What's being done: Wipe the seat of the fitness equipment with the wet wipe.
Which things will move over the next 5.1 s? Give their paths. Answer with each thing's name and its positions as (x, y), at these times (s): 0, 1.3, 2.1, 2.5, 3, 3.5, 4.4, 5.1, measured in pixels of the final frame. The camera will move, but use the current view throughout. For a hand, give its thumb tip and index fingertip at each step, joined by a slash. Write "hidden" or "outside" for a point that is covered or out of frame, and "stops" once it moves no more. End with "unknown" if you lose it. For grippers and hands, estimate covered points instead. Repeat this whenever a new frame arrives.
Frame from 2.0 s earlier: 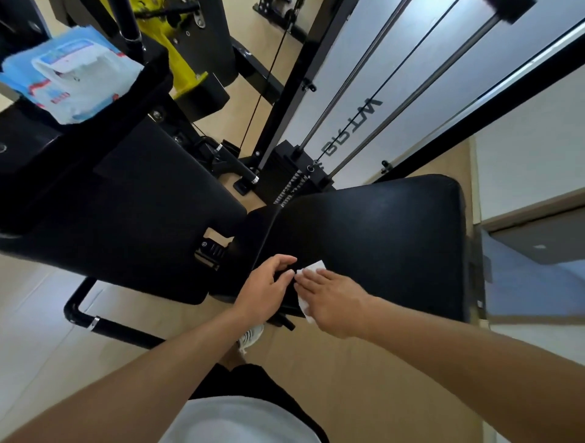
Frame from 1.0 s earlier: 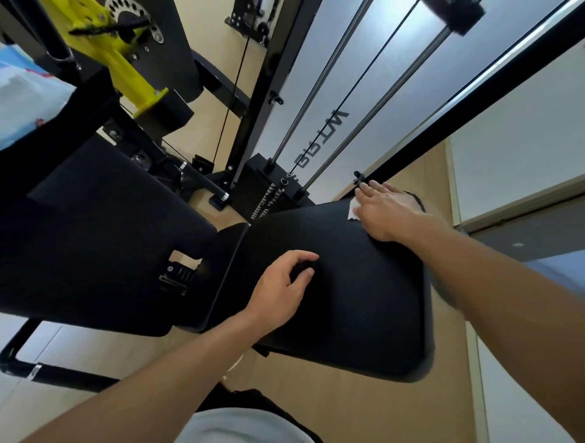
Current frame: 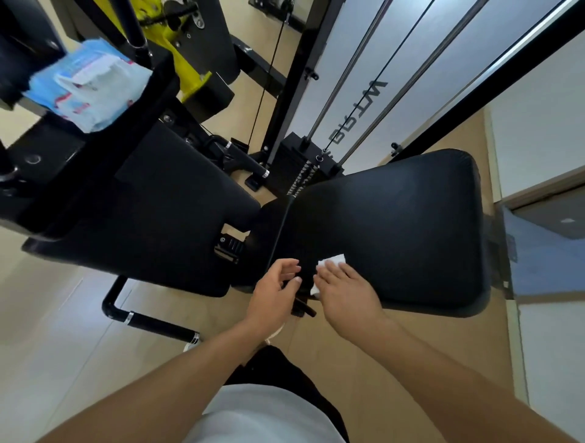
white wet wipe: (328, 270) (256, 202) (259, 244) (255, 250) (258, 248) (269, 224) (248, 237) (268, 204)
left hand: (298, 276)/(300, 261) (240, 263)/(237, 256) (231, 246)/(235, 231) (239, 239)/(249, 225) (216, 225)/(231, 220) (231, 223)/(246, 216) (235, 213)/(249, 204) (243, 208)/(258, 204)
right hand: (315, 291)/(312, 271) (259, 201)/(257, 197) (261, 242)/(266, 227) (256, 258)/(260, 236) (259, 251)/(261, 232) (267, 230)/(272, 212) (248, 242)/(251, 225) (276, 202)/(283, 202)

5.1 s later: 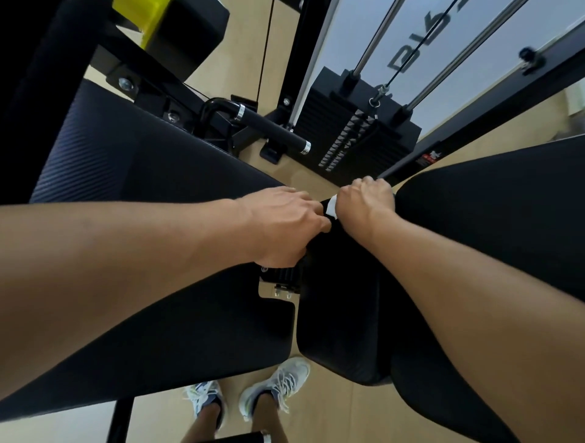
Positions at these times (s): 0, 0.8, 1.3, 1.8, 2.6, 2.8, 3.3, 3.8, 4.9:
white wet wipe: (333, 206) (358, 195) (320, 287) (320, 323) (311, 232) (303, 258) (299, 293) (357, 246) (355, 208)
left hand: (310, 242)/(331, 224) (307, 254)/(329, 222) (304, 258)/(324, 229) (297, 271)/(319, 238) (269, 257)/(280, 236) (263, 258)/(272, 245) (263, 277)/(279, 260) (292, 282)/(336, 249) (284, 287)/(324, 252)
right hand: (347, 203)/(357, 198) (368, 208)/(376, 191) (305, 315)/(312, 290) (317, 332)/(313, 284) (309, 250)/(311, 215) (305, 301)/(310, 278) (297, 335)/(293, 299) (336, 288)/(356, 248) (335, 238)/(362, 203)

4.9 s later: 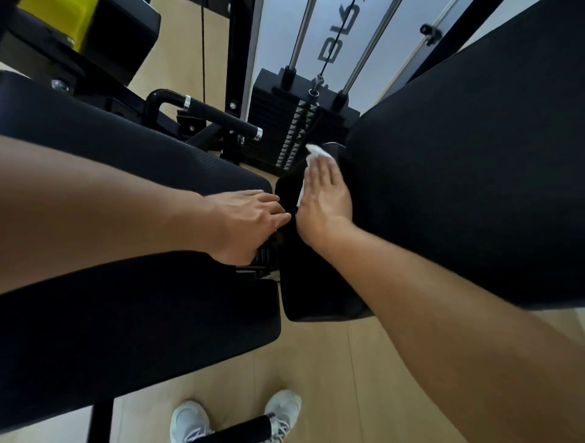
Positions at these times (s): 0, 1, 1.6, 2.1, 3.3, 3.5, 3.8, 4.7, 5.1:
white wet wipe: (313, 163) (311, 183) (305, 145) (309, 258) (307, 284) (317, 283) (333, 256) (309, 144) (357, 167)
left hand: (260, 245)/(292, 207) (243, 246)/(260, 221) (245, 231)/(259, 214) (251, 233)/(275, 209) (252, 260)/(290, 229) (249, 262)/(287, 231) (259, 241)/(290, 204) (251, 223)/(277, 183) (276, 215)/(302, 171)
right hand: (300, 196)/(317, 158) (303, 224)/(308, 189) (289, 181)/(299, 153) (293, 296)/(305, 254) (316, 319)/(300, 291) (326, 324)/(312, 292) (317, 292)/(327, 239) (304, 160)/(311, 135) (370, 175)/(360, 163)

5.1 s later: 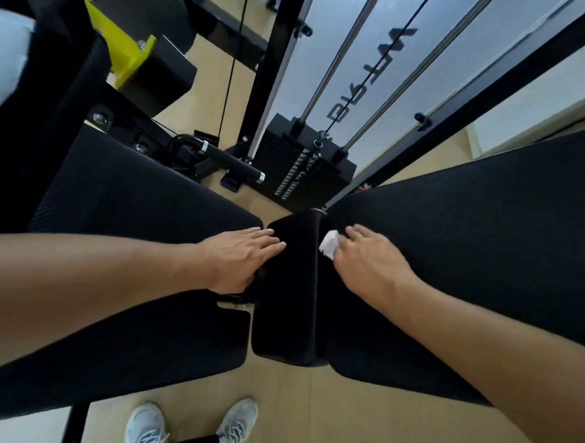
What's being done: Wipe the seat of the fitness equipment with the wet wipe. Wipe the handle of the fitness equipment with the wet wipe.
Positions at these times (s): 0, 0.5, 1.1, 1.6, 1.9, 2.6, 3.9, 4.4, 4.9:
white wet wipe: (330, 244) (340, 221) (362, 213) (448, 179) (560, 168) (404, 351) (228, 392) (231, 263) (220, 192)
left hand: (258, 270)/(287, 236) (285, 280)/(311, 240) (316, 313)/(325, 258) (385, 336)/(381, 267) (416, 354)/(401, 284) (382, 413)/(365, 344) (152, 361)/(161, 360) (223, 241)/(230, 244) (216, 182)/(219, 180)
right hand: (337, 255)/(334, 239) (339, 258)/(346, 214) (364, 242)/(367, 204) (431, 219)/(452, 173) (532, 215)/(567, 159) (422, 406)/(412, 339) (274, 382)/(292, 340) (234, 253)/(223, 258) (213, 164)/(210, 189)

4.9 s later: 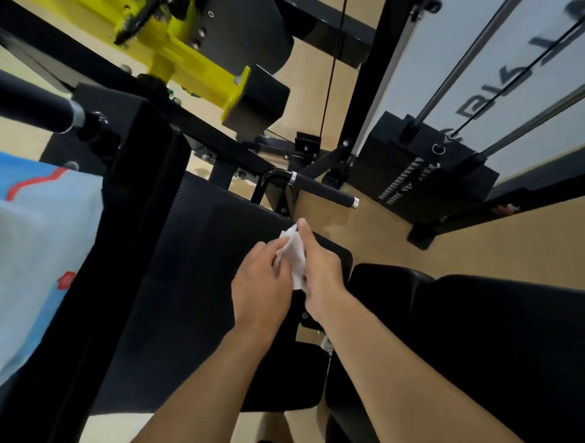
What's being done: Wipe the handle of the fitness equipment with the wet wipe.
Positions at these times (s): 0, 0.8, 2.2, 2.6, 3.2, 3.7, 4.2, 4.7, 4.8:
white wet wipe: (292, 256) (299, 190) (294, 181) (296, 185) (299, 179) (288, 175) (295, 180) (313, 187) (314, 186)
left hand: (287, 251)/(292, 243) (280, 199)/(274, 169) stops
right hand: (287, 225)/(287, 243) (298, 178)/(303, 177) (290, 186)/(294, 166) (292, 183)/(297, 169) (293, 186)/(307, 174) (283, 182)/(292, 171) (287, 190)/(302, 173) (300, 193)/(318, 167) (304, 192)/(314, 177)

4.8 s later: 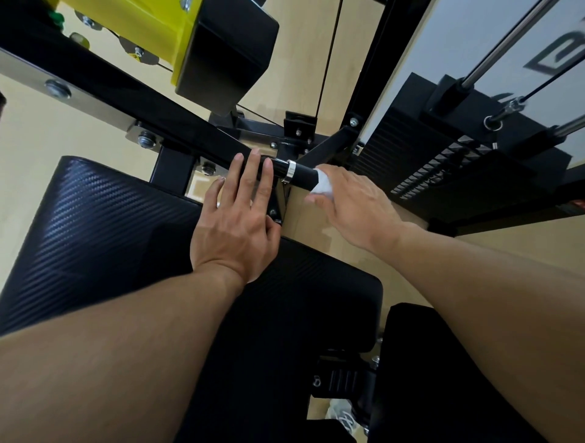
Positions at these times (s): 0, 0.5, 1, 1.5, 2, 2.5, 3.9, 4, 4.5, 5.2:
white wet wipe: (323, 184) (343, 196) (327, 196) (338, 199) (333, 196) (321, 190) (321, 187) (306, 184) (333, 194) (377, 218)
right hand: (308, 193)/(321, 169) (325, 208)/(343, 184) (341, 177)/(332, 173) (352, 189)/(347, 179) (341, 194)/(345, 173) (327, 196)/(330, 167) (331, 198)/(326, 160) (311, 193)/(309, 154) (333, 198)/(340, 164) (381, 217)/(385, 208)

